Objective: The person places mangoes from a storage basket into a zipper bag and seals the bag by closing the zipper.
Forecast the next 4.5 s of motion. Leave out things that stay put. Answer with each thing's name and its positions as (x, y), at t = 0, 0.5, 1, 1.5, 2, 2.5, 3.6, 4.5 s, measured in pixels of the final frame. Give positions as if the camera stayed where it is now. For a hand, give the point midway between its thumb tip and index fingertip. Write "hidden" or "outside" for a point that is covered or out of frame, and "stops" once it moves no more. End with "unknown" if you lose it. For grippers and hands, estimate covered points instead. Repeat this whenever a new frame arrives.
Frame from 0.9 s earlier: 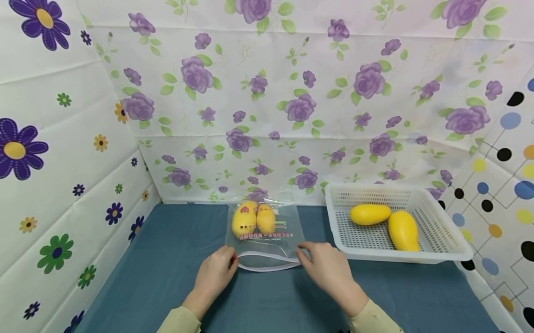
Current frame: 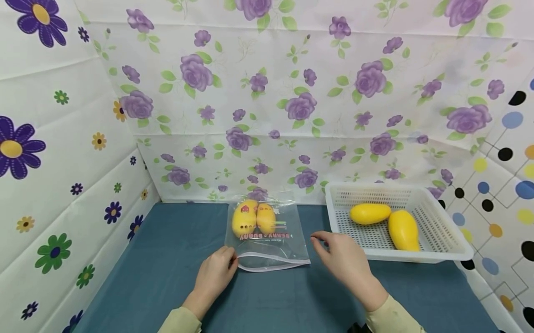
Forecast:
right hand: (306, 238) (322, 229) (337, 226) (344, 222) (350, 223) (358, 223) (375, 222) (391, 228)

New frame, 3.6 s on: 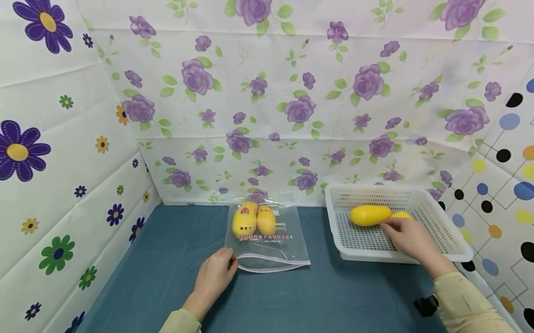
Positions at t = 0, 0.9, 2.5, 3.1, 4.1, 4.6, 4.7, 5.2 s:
right hand: (374, 223) (390, 230) (394, 229) stops

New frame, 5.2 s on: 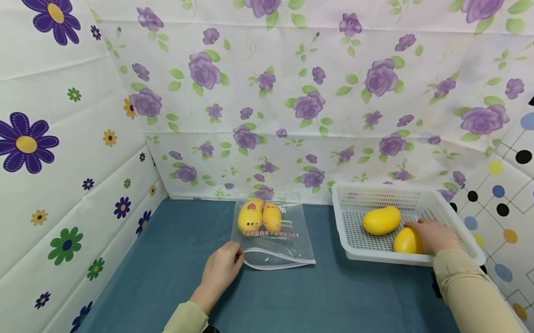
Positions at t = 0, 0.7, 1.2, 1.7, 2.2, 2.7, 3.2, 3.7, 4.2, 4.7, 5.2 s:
large yellow mango: (410, 240) (410, 238) (412, 229) (408, 228) (404, 225) (403, 222) (396, 220) (391, 221) (385, 224) (372, 230) (359, 237)
right hand: (405, 231) (406, 231) (409, 230) (401, 228) (397, 226) (397, 221) (390, 219) (384, 220) (378, 222) (365, 228) (352, 234)

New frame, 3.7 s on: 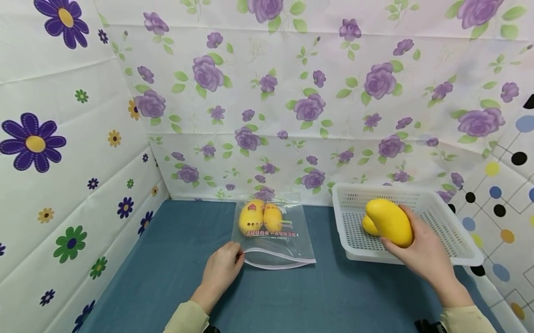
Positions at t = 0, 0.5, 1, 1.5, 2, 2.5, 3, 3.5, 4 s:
large yellow mango: (390, 221) (384, 224) (371, 230) (359, 237) (350, 241) (341, 246) (332, 252) (318, 261) (312, 267)
right hand: (383, 220) (377, 222) (365, 228) (352, 233) (344, 237) (336, 242) (327, 248) (314, 257) (309, 264)

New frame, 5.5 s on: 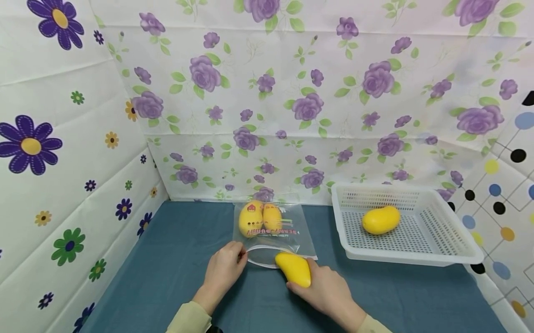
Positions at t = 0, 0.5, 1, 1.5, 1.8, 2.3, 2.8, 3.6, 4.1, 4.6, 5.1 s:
large yellow mango: (295, 270) (291, 274) (291, 275) (286, 260) (285, 258) (283, 255) (289, 240) (291, 223) (289, 218) stops
right hand: (295, 270) (291, 272) (287, 283) (281, 268) (277, 265) (270, 267) (278, 254) (276, 248) (275, 243) (274, 239) (273, 238)

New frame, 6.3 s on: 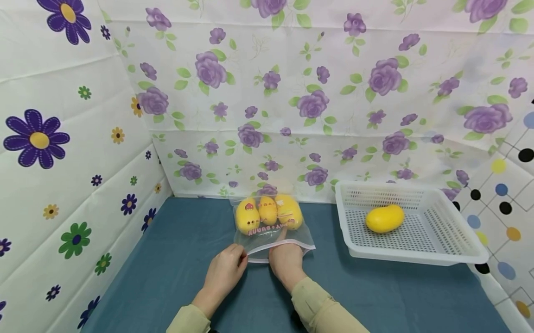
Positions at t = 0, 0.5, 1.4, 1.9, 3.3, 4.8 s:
right hand: (278, 236) (274, 243) (281, 256) (286, 253) (326, 239) (374, 232)

